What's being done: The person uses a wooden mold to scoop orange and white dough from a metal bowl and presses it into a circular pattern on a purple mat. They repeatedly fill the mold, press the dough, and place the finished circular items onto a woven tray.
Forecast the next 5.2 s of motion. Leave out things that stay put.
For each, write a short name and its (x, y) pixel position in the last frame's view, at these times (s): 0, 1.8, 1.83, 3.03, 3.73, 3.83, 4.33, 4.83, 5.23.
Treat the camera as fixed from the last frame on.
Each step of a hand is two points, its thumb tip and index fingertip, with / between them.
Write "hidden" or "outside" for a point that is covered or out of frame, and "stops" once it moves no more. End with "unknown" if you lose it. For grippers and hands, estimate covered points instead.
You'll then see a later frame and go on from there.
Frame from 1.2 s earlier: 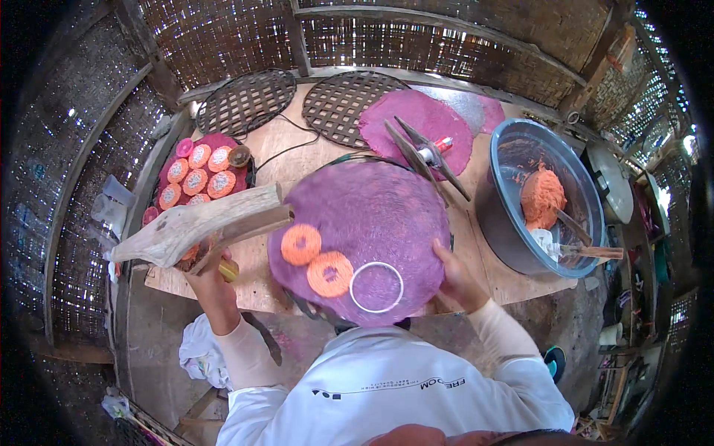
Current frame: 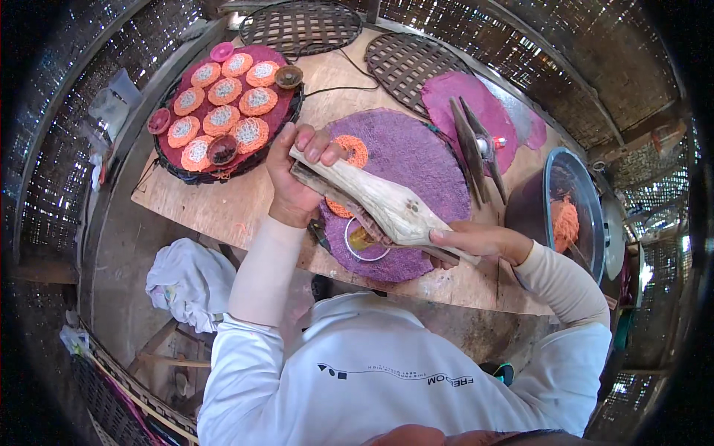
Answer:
wooden plunger with white shaft: (390, 207) (384, 192) (379, 185) (328, 159) (518, 212) (525, 228) (606, 240) (429, 81) (396, 94)
wooden press mold with brass barrel: (366, 223) hidden hidden (328, 197) (458, 212) (453, 233) (463, 238) (348, 171) (341, 176)
thin white ring: (367, 239) (367, 239) (367, 239) (405, 246) stops
orange-smeared wooden spatula: (580, 258) (580, 258) (580, 258) (580, 258) (580, 258) (580, 258) (594, 249) (607, 240) (617, 233)
left hand: (282, 124)/(294, 150) (396, 227)/(388, 177) (397, 223)/(386, 174) (355, 178)/(346, 162) (469, 227)/(479, 200) (456, 228)/(470, 201) (471, 259)/(484, 233) (415, 108)/(419, 88) (357, 109)/(360, 92)
right hand: (429, 232)/(442, 262) (432, 214)/(428, 238) (430, 204)/(420, 229) (404, 270)/(427, 217) (548, 136)/(537, 118) (531, 170)/(545, 147) (658, 243)/(651, 249) (566, 232)/(566, 236) (596, 226)/(597, 227)

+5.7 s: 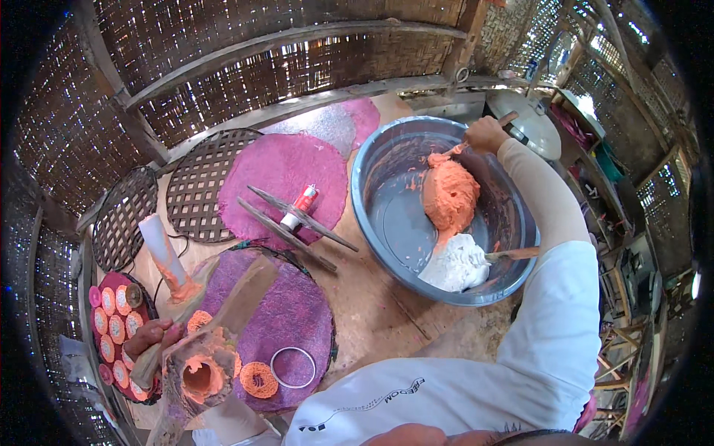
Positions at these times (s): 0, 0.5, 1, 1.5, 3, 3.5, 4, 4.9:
wooden plunger with white shaft: (182, 299) (188, 297) (179, 310) (181, 310) (181, 322) (189, 311) (225, 242) (197, 264)
wooden press mold with brass barrel: (202, 371) (209, 366) (202, 371) (202, 371) (211, 381) (222, 361) (266, 277) (239, 289)
orange-smeared wooden spatula: (480, 135) (468, 151) (469, 149) (457, 158) (447, 178) (458, 171) (424, 410) (339, 399)
left hand: (155, 335)/(152, 315) (155, 334)/(153, 313) (155, 342)/(152, 322) (154, 344)/(151, 324) (163, 353)/(159, 333) (177, 340)/(174, 317) (284, 287)/(269, 259) (261, 283)/(229, 267)
right hand: (475, 145)/(469, 144) (452, 173)/(454, 170) (460, 153)/(462, 156) (448, 162)/(451, 163) (426, 179)/(436, 180) (438, 170)/(443, 169) (454, 310)/(455, 297) (389, 333)/(387, 314)

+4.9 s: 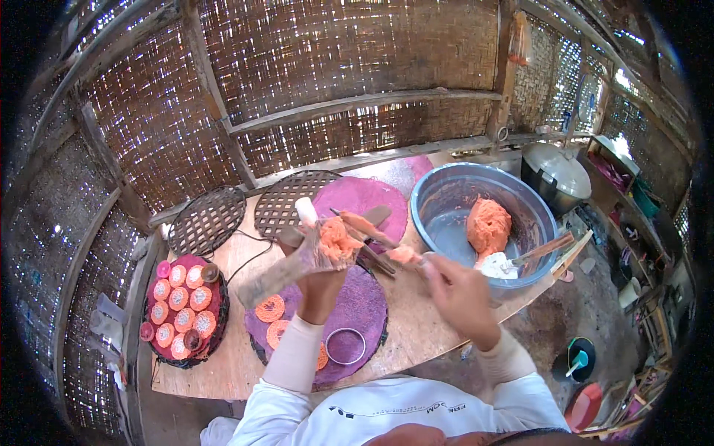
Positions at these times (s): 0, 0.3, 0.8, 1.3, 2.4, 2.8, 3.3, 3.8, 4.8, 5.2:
wooden plunger with white shaft: (307, 221) (314, 221) (340, 224) (340, 307) (350, 313) (356, 294) (369, 239) (385, 286) (299, 346) (307, 345)
wooden press mold with brass barrel: (331, 243) (341, 243) (264, 254) (245, 279) (339, 336) (322, 311) (355, 249) (366, 299) (291, 361) (300, 363)
orange-smeared wooden spatula: (399, 251) (403, 278) (531, 224) (520, 232) stops
left hand: (348, 240)/(329, 227) (345, 239)/(338, 231) (285, 251)/(283, 236) (254, 293)/(256, 271) (371, 351)/(360, 329) (314, 331)/(289, 314) (276, 366)/(260, 365) (247, 313)/(229, 311) (210, 343)/(227, 349) (226, 342)/(237, 348)
right hand: (430, 268)/(429, 259) (421, 292)/(419, 279) (508, 221)/(511, 224) (367, 276)/(331, 283) (363, 356)/(360, 291) (376, 334)/(355, 337) (374, 270)/(365, 259) (399, 335)/(386, 321) (333, 341)/(356, 344) (334, 341)/(371, 344)

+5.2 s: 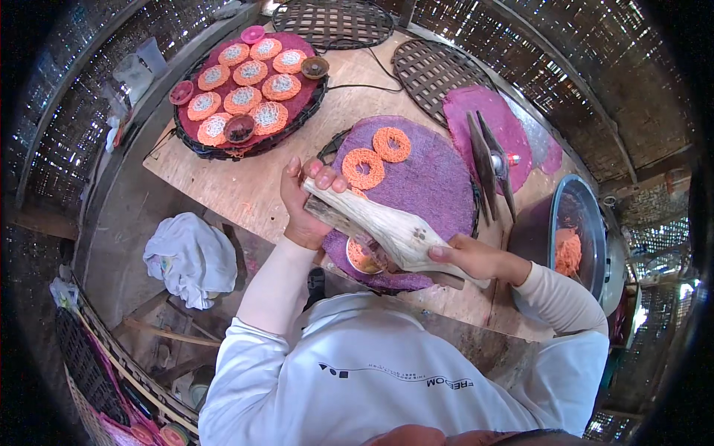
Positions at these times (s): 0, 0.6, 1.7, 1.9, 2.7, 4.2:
wooden plunger with white shaft: (396, 232) (380, 223) (336, 167) (328, 170) (404, 157) (417, 177)
wooden press mold with brass barrel: (371, 245) (314, 202) (332, 206) (325, 207) (366, 176) (364, 156)
thin white ring: (366, 254) (366, 254) (369, 249) (369, 249) (398, 209) (398, 209)
left hand: (292, 158)/(307, 177) (269, 141)/(281, 169) (363, 204)/(344, 171) (353, 204)/(334, 173) (412, 192)/(402, 151) (339, 102)/(336, 128)
right hand: (429, 251)/(440, 273) (408, 246)/(436, 265) (374, 277)/(372, 233) (374, 279)/(371, 233) (463, 221)/(435, 206) (438, 190)/(457, 216)

